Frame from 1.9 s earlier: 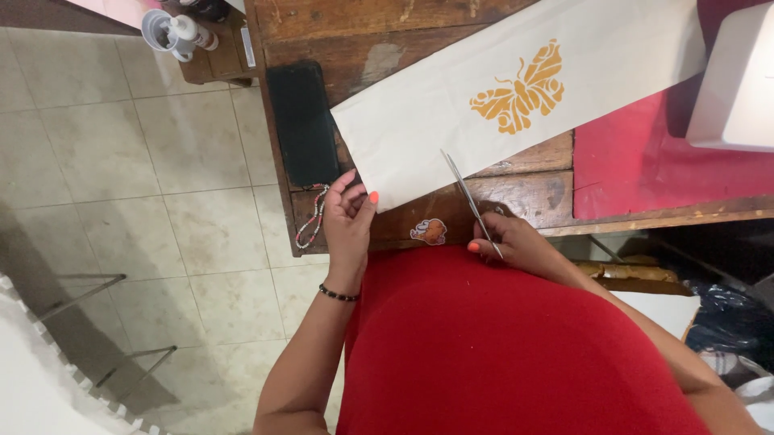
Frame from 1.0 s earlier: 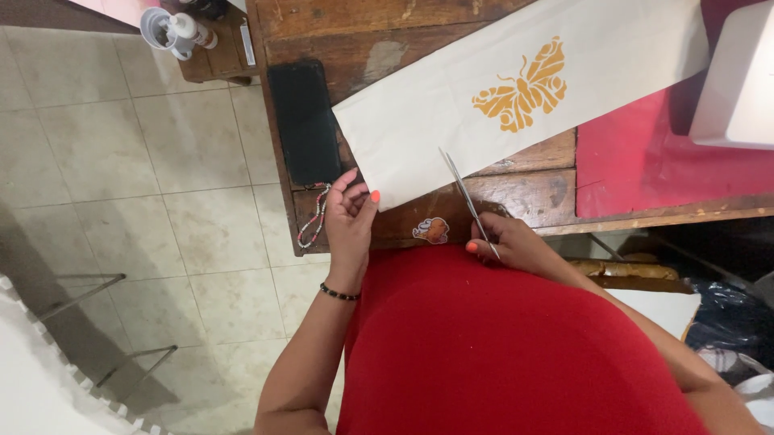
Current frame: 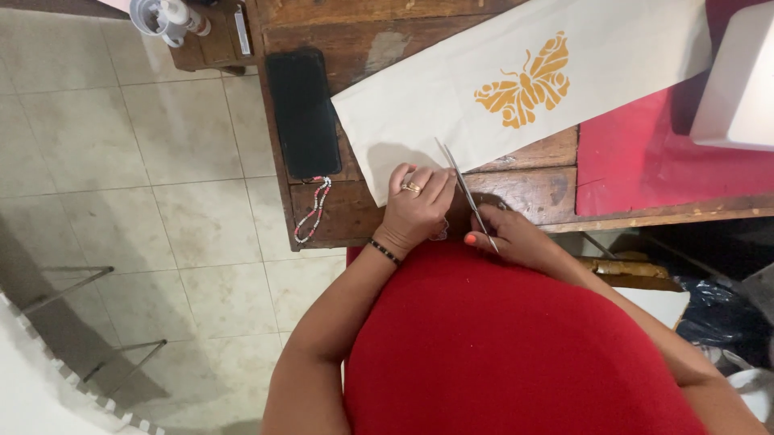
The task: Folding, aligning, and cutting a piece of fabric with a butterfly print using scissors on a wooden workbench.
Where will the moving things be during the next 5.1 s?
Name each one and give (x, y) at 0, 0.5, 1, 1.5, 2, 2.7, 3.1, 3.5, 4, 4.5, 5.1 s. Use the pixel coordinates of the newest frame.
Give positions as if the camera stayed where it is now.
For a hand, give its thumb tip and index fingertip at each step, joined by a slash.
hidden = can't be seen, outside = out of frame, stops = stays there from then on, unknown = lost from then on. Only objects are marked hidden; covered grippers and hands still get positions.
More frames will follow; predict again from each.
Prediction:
cream fabric with butterfly print: (524, 85) (525, 86) (525, 86) (522, 87) (520, 87) (515, 87) (514, 87) (513, 88) (510, 89) (509, 88) (537, 61)
metal scissors: (467, 193) (469, 197) (469, 200) (463, 183) (464, 186) (458, 165) (458, 168) (449, 145) (451, 154) (443, 140) (442, 132)
left hand: (451, 176)/(454, 176) (452, 176)/(453, 174) (452, 175)/(452, 176) (452, 178)/(453, 178) (446, 182)/(448, 179) (437, 183)/(439, 185) (439, 184)/(440, 185) (439, 187)/(443, 189) (439, 188)/(441, 192) (444, 192)/(446, 193) (446, 197)/(449, 199)
right hand: (464, 237)/(475, 233) (463, 240)/(478, 239) (463, 240)/(476, 241) (456, 218)/(472, 219) (458, 221)/(473, 223) (451, 198)/(470, 203) (452, 203)/(472, 206) (445, 188)/(463, 188) (444, 190)/(468, 196) (440, 183)/(462, 186) (441, 168)/(463, 168)

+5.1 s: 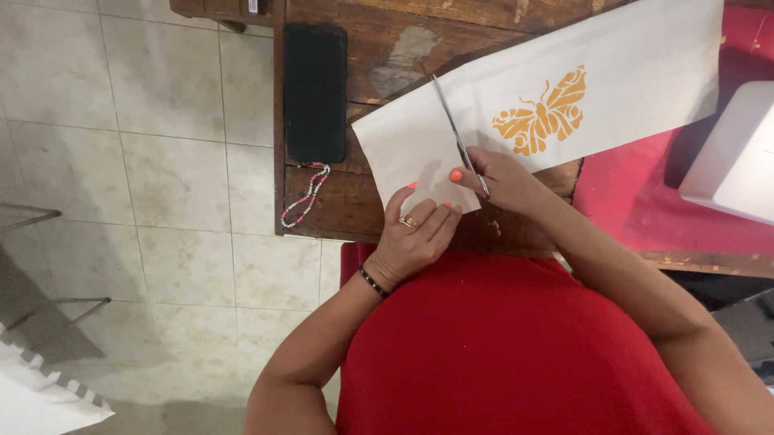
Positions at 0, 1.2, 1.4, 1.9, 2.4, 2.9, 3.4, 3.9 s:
cream fabric with butterfly print: (574, 89) (600, 93) (599, 104) (613, 106) (672, 114) (558, 98) (557, 103) (551, 103)
metal scissors: (460, 140) (525, 153) (504, 172) (654, 201) (674, 200) (673, 215) (673, 230) (673, 230)
small plain cream fabric piece: (411, 147) (392, 189) stops
left hand: (454, 207)/(457, 210) (468, 191)/(465, 149) (463, 164)/(466, 112) (457, 100)/(440, 54) (510, 72)/(494, 67) (415, 70)/(404, 45) (413, 95)/(403, 78) (427, 99)/(412, 84)
right hand: (449, 175)/(470, 179) (511, 193)/(527, 153) (496, 211)/(503, 179) (643, 245)/(656, 230) (672, 223)/(683, 207) (642, 103)/(679, 90) (664, 100)/(694, 75) (639, 99)/(654, 107)

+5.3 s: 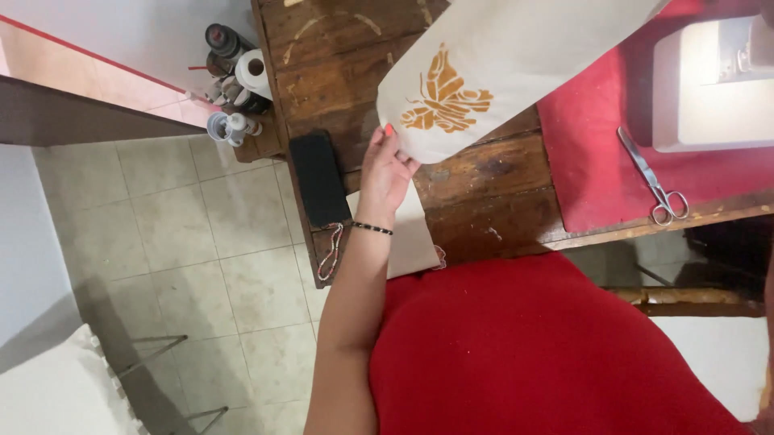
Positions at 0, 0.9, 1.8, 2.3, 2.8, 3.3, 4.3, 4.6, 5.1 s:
cream fabric with butterfly print: (508, 58) (475, 85) (494, 100) (513, 95) (465, 147) stops
metal scissors: (653, 181) (653, 181) (653, 181) (653, 181) (653, 181) (655, 174) (621, 211) (598, 177) (559, 146)
left hand: (391, 125)/(394, 115) (381, 167)/(401, 141) (460, 141)/(399, 119) unknown

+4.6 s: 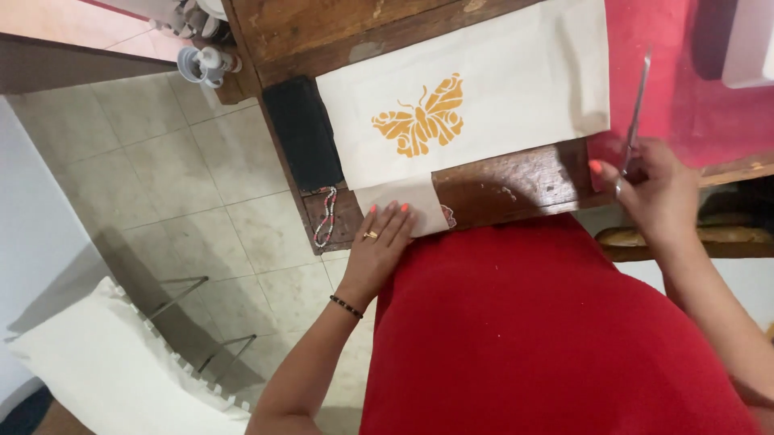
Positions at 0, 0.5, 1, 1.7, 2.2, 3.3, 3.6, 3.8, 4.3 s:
metal scissors: (634, 123) (589, 85) (695, 68) (685, 63) (675, 77) (685, 60) (677, 75) (662, 79) (679, 70)
small plain cream fabric piece: (402, 201) (418, 220) (616, 29) (573, 54) (563, 62) (602, 38) (555, 60) (561, 63) (577, 62)
left hand: (406, 235)/(417, 214) (361, 230)/(369, 208) (573, 136)/(582, 125) (512, 143)/(525, 134) (522, 147)/(527, 147) (567, 108)/(575, 71) (532, 114)/(554, 121) (559, 114)/(575, 131) (526, 102)/(518, 103)
right hand: (597, 166)/(620, 156) (564, 130)/(582, 125) (625, 122)/(642, 117) (604, 118)/(645, 112) (602, 132)/(633, 121) (580, 141)/(621, 122) (602, 132)/(635, 123) (592, 131)/(617, 120) (608, 118)/(633, 110)

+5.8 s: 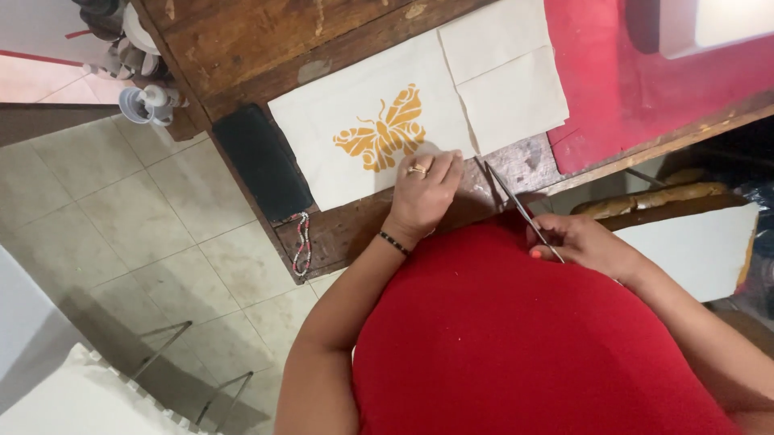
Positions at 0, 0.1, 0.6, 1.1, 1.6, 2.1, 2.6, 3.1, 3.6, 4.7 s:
cream fabric with butterfly print: (420, 109) (419, 107) (417, 104) (409, 101) (409, 103) (410, 104) (410, 104) (411, 110) (413, 113) (444, 87)
metal scissors: (520, 208) (517, 206) (490, 183) (489, 182) (509, 173) (490, 175) (486, 172) (516, 199) outside hidden
small plain cream fabric piece: (504, 70) (504, 70) (504, 70) (504, 70) (504, 70) (504, 70) (504, 70) (504, 70) (494, 63) outside
left hand: (456, 164)/(459, 155) (460, 162)/(459, 156) (455, 163)/(456, 156) (460, 168)/(464, 176) (457, 148)/(459, 181) (468, 144)/(467, 179) (469, 142)/(469, 177) (472, 149)/(469, 178) (477, 139)/(444, 72) outside
right hand: (529, 254)/(535, 249) (522, 252)/(526, 245) (489, 232)/(496, 219) (486, 229)/(493, 218) (499, 216)/(498, 214) (482, 218)/(490, 207) (475, 211)/(484, 200) (524, 239)/(536, 237) (527, 14)/outside (563, 52)/outside

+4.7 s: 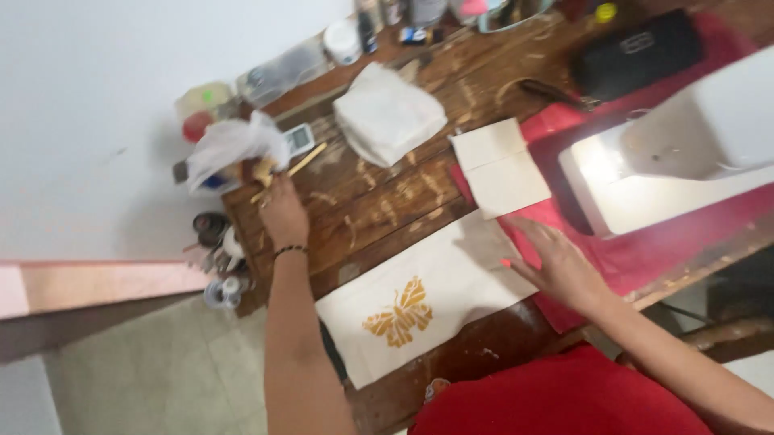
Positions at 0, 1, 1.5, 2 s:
thin yellow stick: (294, 169) (399, 281) (424, 308) (424, 308)
left hand: (290, 195)/(286, 175) (418, 275)/(389, 255) (418, 176)/(399, 143) (378, 200)/(344, 166)
right hand: (508, 265)/(506, 222) (430, 79)/(402, 62) (407, 36)/(406, 33) unknown

